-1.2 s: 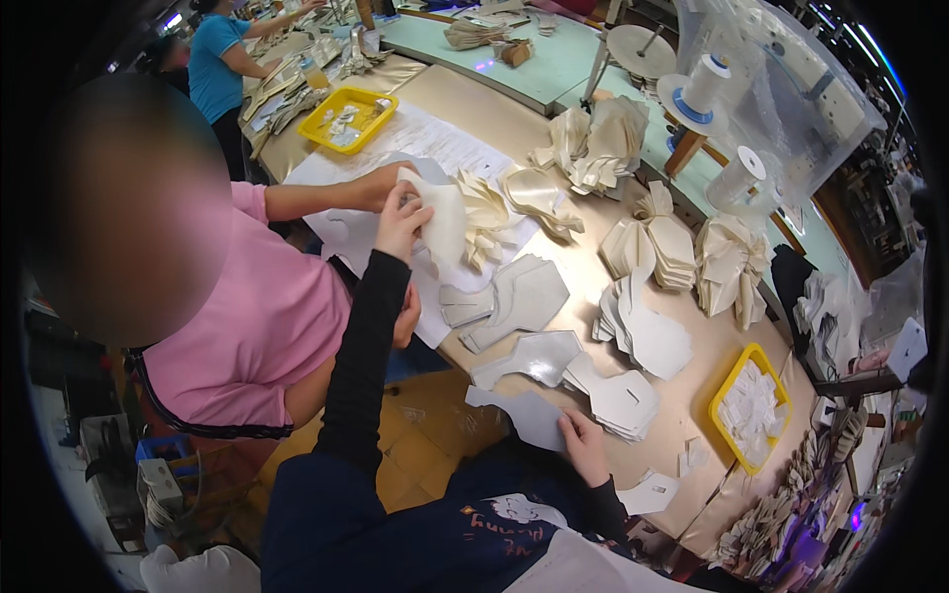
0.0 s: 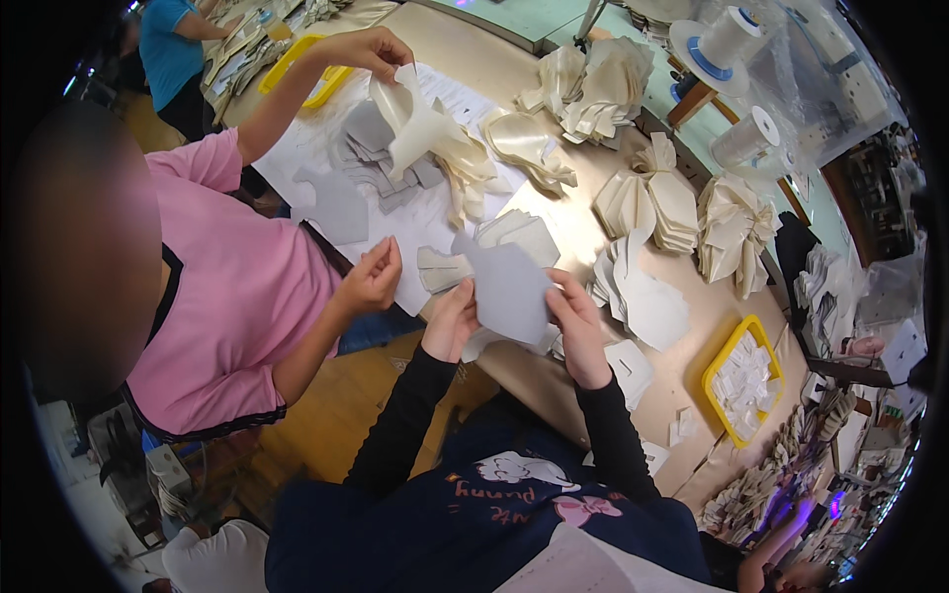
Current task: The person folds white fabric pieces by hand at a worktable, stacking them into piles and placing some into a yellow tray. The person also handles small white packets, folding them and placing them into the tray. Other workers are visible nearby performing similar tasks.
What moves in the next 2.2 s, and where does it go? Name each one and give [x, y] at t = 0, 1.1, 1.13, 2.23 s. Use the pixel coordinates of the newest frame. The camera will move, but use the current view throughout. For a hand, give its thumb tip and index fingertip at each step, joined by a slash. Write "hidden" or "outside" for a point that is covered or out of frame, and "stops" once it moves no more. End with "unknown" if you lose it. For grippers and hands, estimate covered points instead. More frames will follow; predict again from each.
grey flat fabric piece: [507, 289] [471, 326] [470, 326] [462, 304]
small bundle of cream fabric pieces: [526, 148] [512, 148] [512, 147] [513, 135]
left hand: [463, 278]/[474, 271] [465, 320]/[442, 267] [463, 320]/[440, 268] [450, 320]/[418, 262]
right hand: [543, 295]/[530, 281] [513, 146]/[517, 118] [514, 146]/[517, 119] [513, 145]/[516, 109]

